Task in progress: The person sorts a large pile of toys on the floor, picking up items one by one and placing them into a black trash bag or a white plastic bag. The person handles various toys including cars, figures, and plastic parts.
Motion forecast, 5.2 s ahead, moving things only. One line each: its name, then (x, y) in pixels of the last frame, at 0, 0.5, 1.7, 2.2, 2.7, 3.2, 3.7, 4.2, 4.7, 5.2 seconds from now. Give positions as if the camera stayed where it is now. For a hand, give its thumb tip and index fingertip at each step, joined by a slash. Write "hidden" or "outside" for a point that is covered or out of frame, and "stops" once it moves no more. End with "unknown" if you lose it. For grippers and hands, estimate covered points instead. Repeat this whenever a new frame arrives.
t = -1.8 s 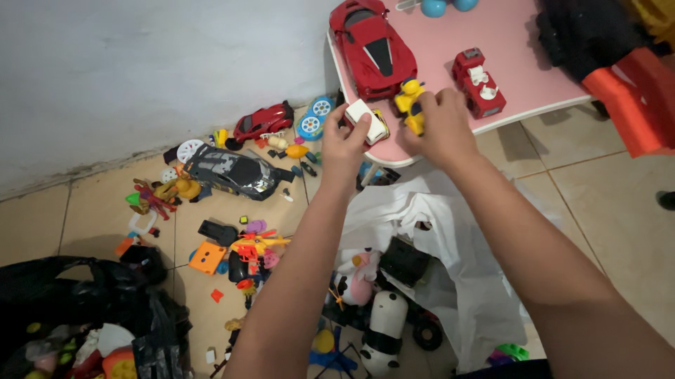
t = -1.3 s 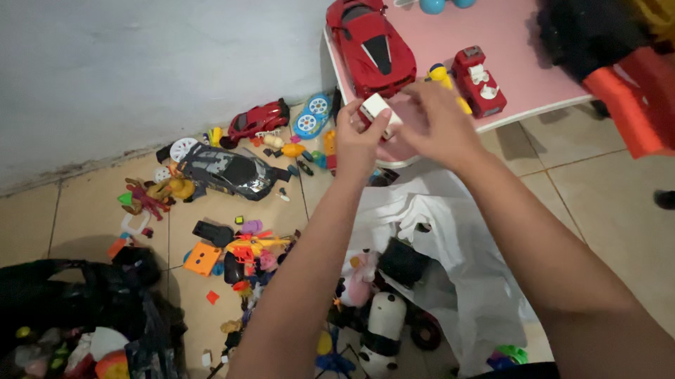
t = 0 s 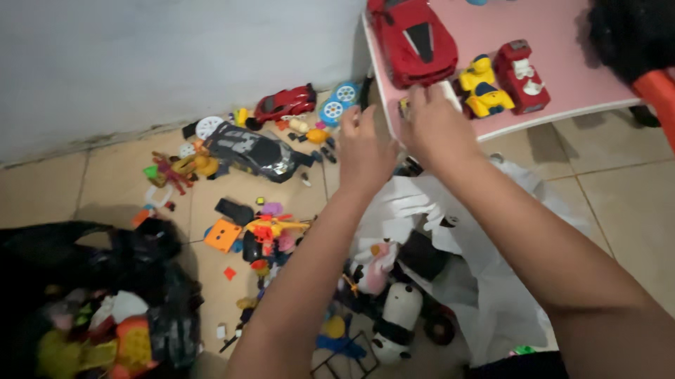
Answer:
blue toy train with orange funnel: hidden (316, 277) (250, 218) (221, 223) (380, 64) (588, 23) (581, 37) (605, 49) hidden hidden
left hand: (392, 141)/(371, 105) (248, 243)/(247, 230) (242, 251)/(227, 220) (205, 215)/(222, 211) (311, 107)/(321, 92) (450, 118)/(435, 71) (459, 121)/(452, 72) (425, 128)/(413, 78) (272, 214)/(257, 184) (242, 253)/(229, 229)
right hand: (405, 124)/(414, 96) (296, 234)/(295, 220) (285, 183)/(265, 183) (239, 240)/(203, 184) (403, 97)/(426, 34) (568, 50)/(630, 19) (567, 59)/(632, 28) (490, 45)/(525, 6) (303, 193)/(299, 187) (294, 221)/(300, 204)

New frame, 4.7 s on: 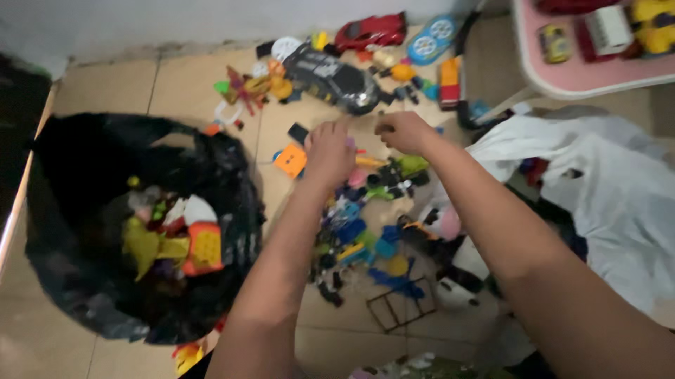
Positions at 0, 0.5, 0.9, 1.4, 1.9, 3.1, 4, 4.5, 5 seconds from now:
yellow-orange toy helicopter: (365, 162) (365, 162) (337, 154) (232, 150) (234, 166) (85, 208) stops
square orange plastic plate: (291, 160) (291, 160) (291, 160) (291, 160) hidden (279, 146) (233, 140) (230, 154) hidden
left hand: (355, 150)/(346, 116) (314, 184)/(304, 159) (307, 180)/(297, 166) (241, 150)/(240, 137) (213, 167)/(210, 161) (221, 174)/(207, 161) (216, 165)/(220, 160) (209, 164)/(218, 168) (184, 187)/(190, 182)
right hand: (384, 135)/(379, 129) (359, 166)/(366, 150) (368, 161)/(371, 158) (285, 155)/(284, 151) (273, 147)/(273, 148) (285, 165)/(273, 143) (256, 143)/(243, 138) (261, 156)/(259, 149) (295, 186)/(281, 177)

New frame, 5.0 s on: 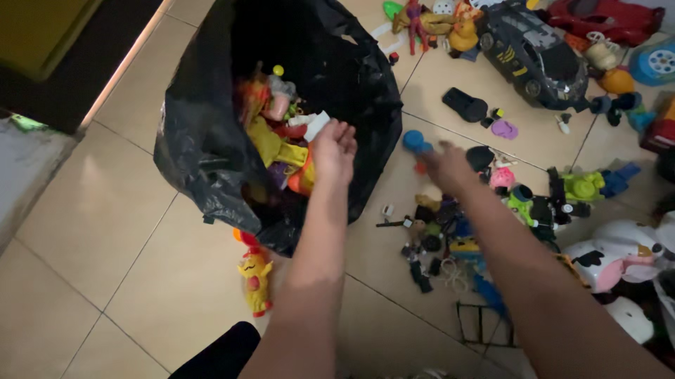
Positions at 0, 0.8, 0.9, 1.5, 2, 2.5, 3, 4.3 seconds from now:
blue superhero figure: (418, 144) (496, 95) (506, 98) (474, 80) (496, 111) (495, 102) (290, 90) (299, 99)
small red-orange plastic cap: (463, 205) (463, 205) (463, 205) (463, 205) (463, 205) (463, 205) (463, 205) (493, 113)
left hand: (332, 123)/(336, 119) (483, 101)/(493, 96) (501, 105)/(505, 98) (464, 100)/(492, 70) (497, 144)/(503, 104) (501, 141)/(503, 103) (302, 79)/(308, 86) (486, 131)/(494, 89)
right hand: (430, 167)/(420, 151) (504, 138)/(493, 107) (501, 146)/(499, 107) (482, 142)/(509, 110) (484, 142)/(520, 87) (484, 129)/(518, 85) (487, 120)/(482, 115) (510, 104)/(487, 100)

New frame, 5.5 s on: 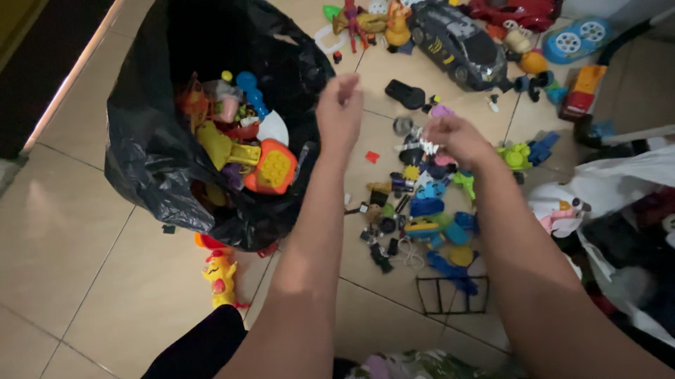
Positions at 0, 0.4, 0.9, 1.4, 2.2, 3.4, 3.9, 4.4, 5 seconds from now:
silver toy motorcycle: (417, 137) (428, 97) (418, 87) (429, 83) (640, 209) hidden hidden hidden hidden
small red and blue round toy: (430, 191) (430, 191) (430, 191) (430, 191) (430, 191) (430, 191) (430, 191) (445, 114) (463, 112)
left hand: (360, 88)/(356, 78) (400, 82)/(408, 78) (384, 73)/(396, 78) (384, 75)/(405, 84) (569, 182)/(569, 176) (416, 136)/(416, 133) (406, 138)/(406, 137) (433, 117)/(440, 119) (456, 131)/(451, 121)
right hand: (433, 141)/(427, 133) (440, 97)/(443, 86) (425, 101)/(430, 77) (436, 90)/(434, 84) (650, 191)/(649, 199) (446, 184)/(441, 176) (443, 201)/(447, 182) (451, 124)/(455, 108) (481, 108)/(475, 103)

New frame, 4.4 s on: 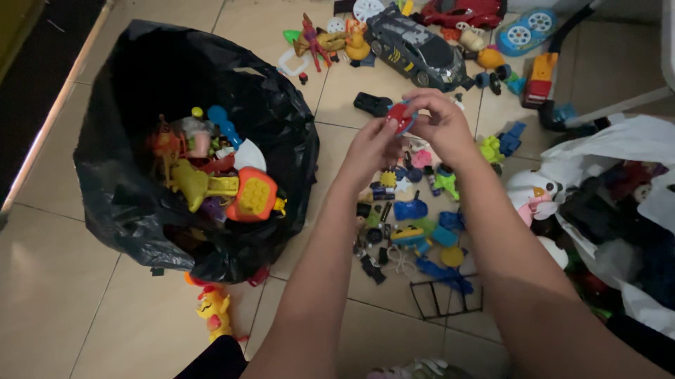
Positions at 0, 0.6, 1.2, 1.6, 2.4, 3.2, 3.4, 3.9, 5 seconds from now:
small red and blue round toy: (401, 117) (417, 113) (614, 209) (598, 193) (570, 168) stops
blue battery: (387, 208) (387, 208) (387, 208) (387, 208) (387, 208) (387, 208) (394, 197) (412, 168) hidden
left hand: (390, 121)/(399, 122) (414, 132)/(409, 122) (565, 162)/(550, 176) (540, 143)/(549, 139) (366, 156)/(369, 153) (390, 179)/(385, 174) (390, 213)/(381, 202) (387, 192)/(381, 190) (295, 139)/(300, 135)
right hand: (408, 125)/(408, 110) (433, 106)/(427, 102) (618, 185)/(621, 190) (589, 163)/(579, 172) (385, 194)/(380, 187) (417, 180)/(423, 181) (430, 155)/(418, 158) (419, 148)/(410, 152) (369, 135)/(365, 140)

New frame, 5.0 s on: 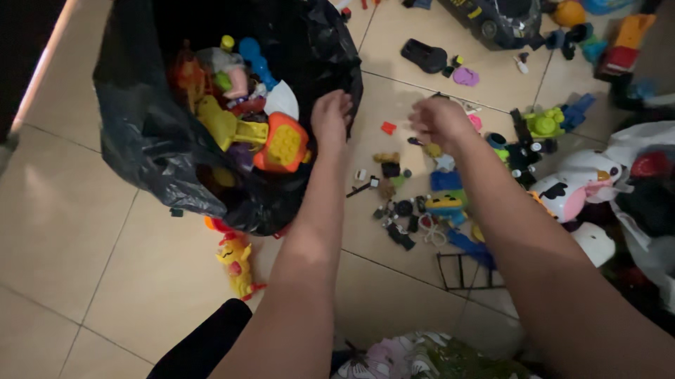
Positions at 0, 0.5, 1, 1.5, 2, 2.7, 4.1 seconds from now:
small tan toy figure: (386, 158) (386, 158) (521, 81) (439, 74) (262, 57) (215, 51) (215, 51)
small black plastic piece: (390, 169) (390, 169) (390, 169) (390, 169) (390, 169) (431, 108) (485, 19)
left hand: (337, 98)/(342, 94) (375, 112)/(376, 112) (427, 107)/(429, 107) (399, 77)/(417, 78) (235, 71)/(252, 70) (378, 89)/(384, 89) outside
right hand: (422, 103)/(415, 108) (396, 151)/(400, 148) (518, 93)/(502, 74) (434, 86)/(426, 80) (411, 105)/(406, 105) (453, 103)/(444, 98) (500, 31)/(509, 20)

